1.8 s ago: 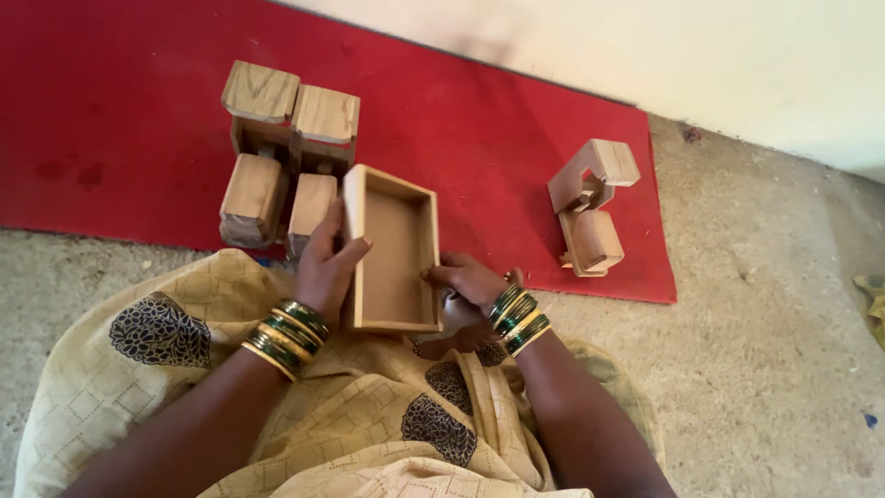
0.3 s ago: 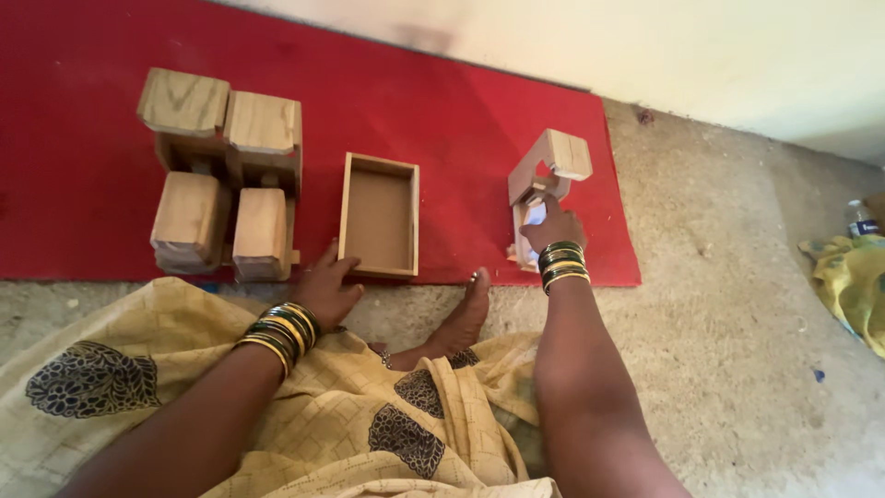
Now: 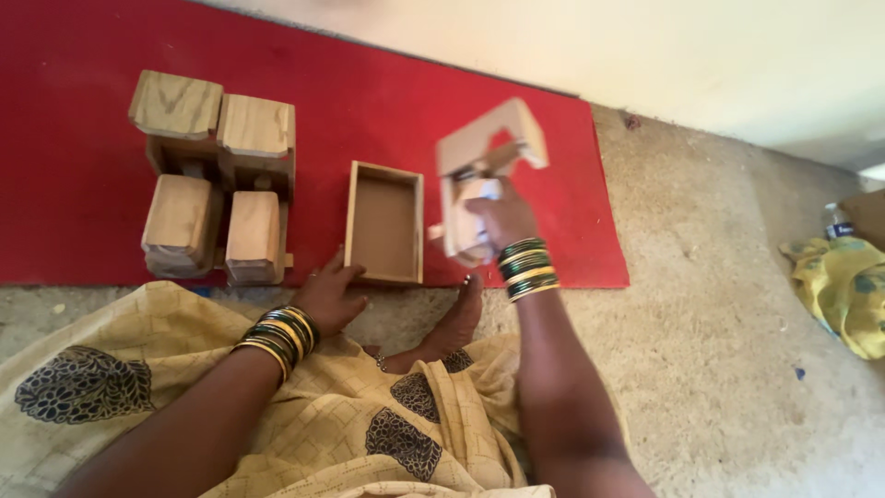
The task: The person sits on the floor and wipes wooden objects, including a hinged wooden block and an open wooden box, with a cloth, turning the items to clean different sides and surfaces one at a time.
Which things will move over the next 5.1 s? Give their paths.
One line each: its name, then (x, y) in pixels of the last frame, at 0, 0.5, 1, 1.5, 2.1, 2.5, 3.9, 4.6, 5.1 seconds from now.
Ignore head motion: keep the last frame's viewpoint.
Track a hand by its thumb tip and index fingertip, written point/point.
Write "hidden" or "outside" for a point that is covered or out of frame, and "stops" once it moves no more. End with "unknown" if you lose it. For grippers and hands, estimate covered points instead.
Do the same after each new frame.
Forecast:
wooden toy vehicle with roof: (481, 180) (396, 202) stops
small white cloth: (483, 194) (411, 215) (487, 271) (460, 255) (475, 256) (465, 259) (401, 225) (442, 236) (421, 286)
left hand: (367, 303)/(361, 266) (364, 292)/(347, 236) (352, 310)/(339, 263) (352, 396)/(338, 393) (348, 381)/(338, 378) (354, 389)/(342, 381) (376, 377)/(399, 340) (386, 301)/(369, 260) (380, 290)/(373, 253)
right hand: (468, 202)/(482, 184) (406, 210)/(413, 206) (499, 252)/(500, 233) (481, 230)/(469, 230) (498, 231)/(486, 223) (475, 245)/(475, 235) (403, 226)/(399, 216) (449, 241)/(444, 230) (425, 288)/(426, 278)

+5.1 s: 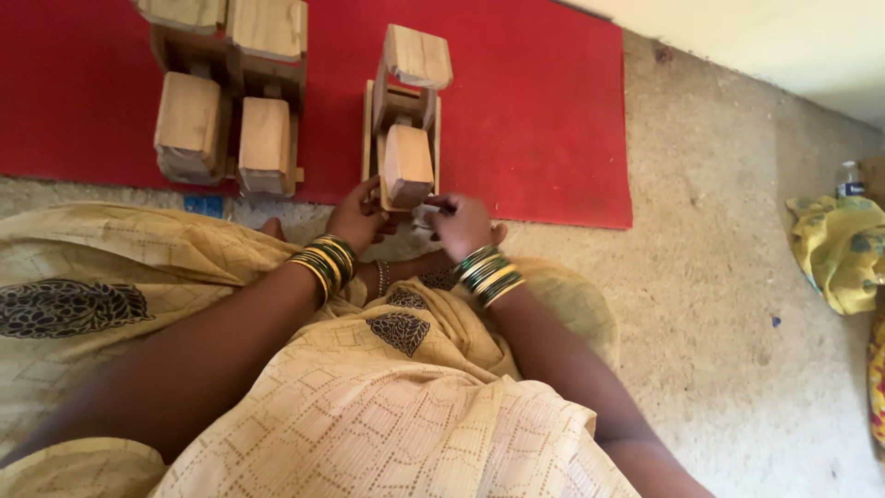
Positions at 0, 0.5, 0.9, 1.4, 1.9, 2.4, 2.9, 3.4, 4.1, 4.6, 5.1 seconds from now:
wooden toy vehicle with roof: (411, 120) (410, 117) (408, 119) (407, 119) (406, 120) (402, 125) (395, 128) (392, 124) (397, 132) (410, 134) (411, 132)
small white cloth: (426, 213) (397, 214) (445, 162) (415, 229) (359, 185) (368, 142) (384, 221) (376, 214) (410, 127) (398, 126) (411, 127)
left hand: (386, 214)/(380, 177) (383, 209)/(379, 174) (383, 211)/(371, 194) (384, 214)/(372, 197) (360, 192)/(350, 183) (368, 153)/(367, 148) (388, 237)/(386, 235) (389, 225)/(386, 227) (408, 229)/(371, 161) (396, 221)/(389, 159) (395, 218)/(388, 154)
right hand: (430, 216)/(432, 206) (408, 220)/(396, 213) (456, 176)/(454, 157) (427, 232)/(423, 218) (417, 192)/(422, 157) (393, 217)/(389, 156) (400, 217)/(387, 158) (402, 214)/(387, 156) (409, 140)/(408, 121) (400, 139)/(403, 139) (419, 129)/(420, 119)

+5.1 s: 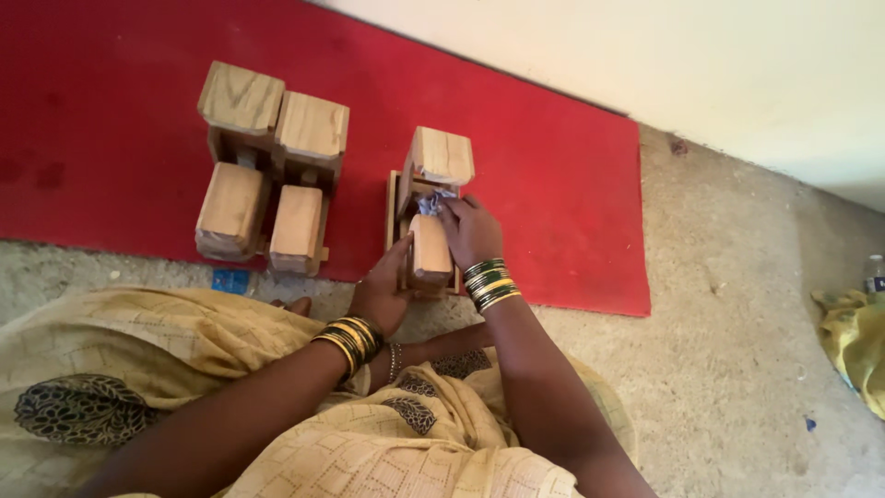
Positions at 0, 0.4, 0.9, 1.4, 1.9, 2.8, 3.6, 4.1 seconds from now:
small white cloth: (433, 203) (424, 203) (425, 204) (420, 208) (438, 205) (395, 209) (389, 214) (387, 215)
right hand: (441, 206)/(442, 196) (433, 210)/(439, 207) (421, 209)/(430, 225) (431, 214)/(431, 207) (447, 221)/(454, 208) (397, 214)/(416, 196) (401, 210)/(413, 221) (403, 215)/(398, 213)

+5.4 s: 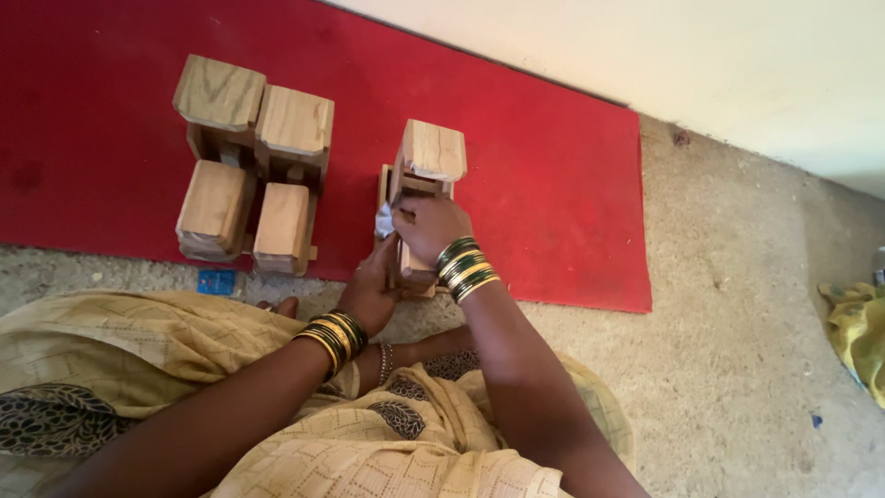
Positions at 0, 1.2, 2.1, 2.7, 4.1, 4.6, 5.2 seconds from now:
small white cloth: (386, 219) (420, 207) (415, 212) hidden hidden (434, 195) (434, 203)
left hand: (402, 290)/(397, 225) (396, 212)/(400, 208) (406, 213)/(418, 204) (421, 232)/(408, 205) (427, 228)/(415, 207) (427, 228)/(415, 205) (419, 230)/(410, 208)
right hand: (393, 212)/(398, 211) (446, 215)/(440, 210) (445, 208)/(439, 225) (439, 207)/(424, 227) (451, 207)/(456, 237) (421, 211)/(429, 199) (416, 209)/(435, 219)

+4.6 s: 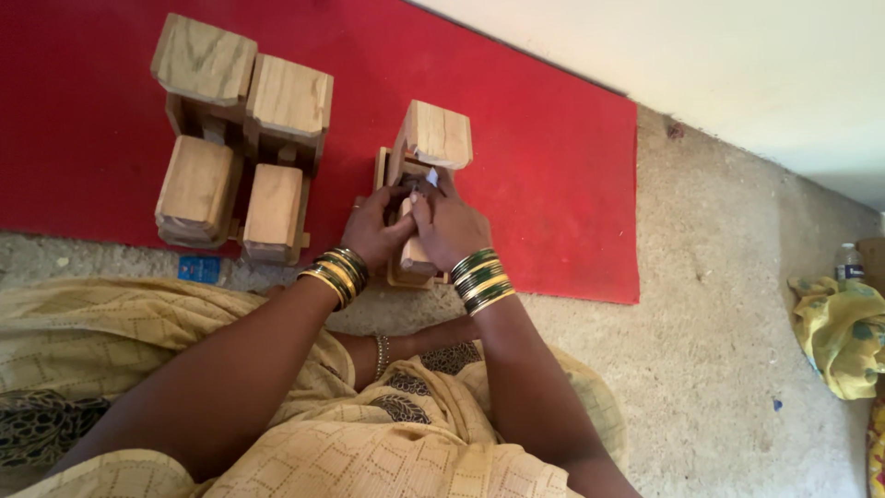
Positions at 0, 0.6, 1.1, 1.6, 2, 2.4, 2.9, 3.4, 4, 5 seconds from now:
wooden toy vehicle with roof: (423, 194) (423, 192) (424, 195) (425, 195) (426, 196) (429, 194) (428, 196) (429, 196) (408, 181) (379, 201)
small white cloth: (429, 180) (427, 188) (422, 183) (417, 179) (424, 179) (437, 186) (474, 145) (486, 131) (469, 227) (409, 215)
left hand: (420, 214)/(407, 189) (411, 215)/(401, 192) (415, 218)/(405, 194) (416, 218)/(403, 200) (417, 216)/(405, 196) (420, 215)/(409, 196) (422, 217)/(409, 195) (422, 216)/(408, 195) (426, 241)/(386, 178) (351, 271)/(349, 209)
right hand: (416, 197)/(423, 183) (409, 194)/(427, 203) (416, 195)/(435, 218) (423, 196)/(417, 179) (430, 196)/(428, 191) (455, 193)/(458, 183) (481, 170)/(471, 170) (492, 149)/(479, 150) (483, 235)/(482, 223) (421, 241)/(422, 222)

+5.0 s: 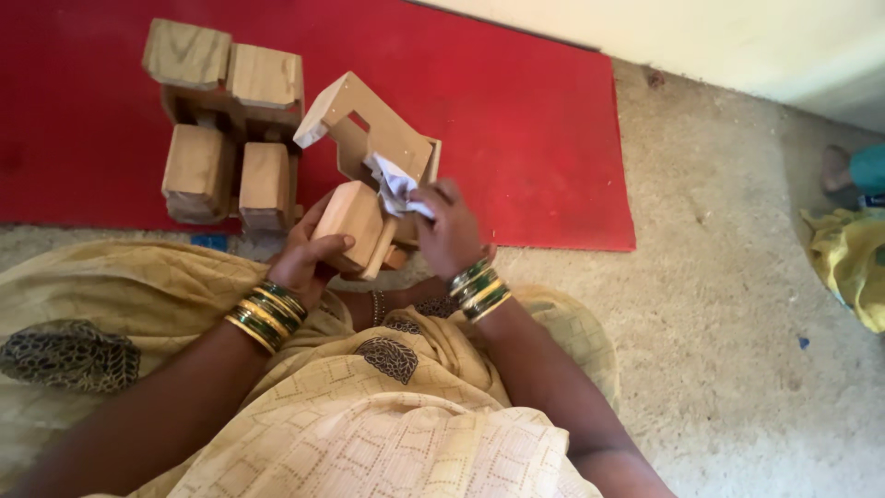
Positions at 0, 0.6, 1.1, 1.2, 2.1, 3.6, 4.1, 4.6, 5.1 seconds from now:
wooden toy vehicle with roof: (368, 177) (390, 193) (377, 185) (370, 180) (378, 185) (427, 219) (389, 199) (395, 203) (394, 205)
small white cloth: (398, 188) (363, 228) (395, 190) (387, 207) (415, 212) (495, 183) (467, 189) (404, 196) (382, 208)
left hand: (348, 242)/(343, 190) (361, 264)/(364, 202) (361, 252)/(351, 194) (358, 247)/(348, 192) (357, 255)/(353, 193) (367, 235)/(398, 249) (378, 238)/(401, 241) (385, 248)/(402, 245) (395, 252)/(396, 231)
right hand: (413, 213)/(411, 193) (390, 245)/(376, 228) (403, 234)/(396, 205) (395, 239)/(389, 217) (418, 228)/(423, 217) (484, 177)/(467, 175) (479, 176)/(484, 168) (416, 195)/(406, 178) (389, 212)/(389, 198)

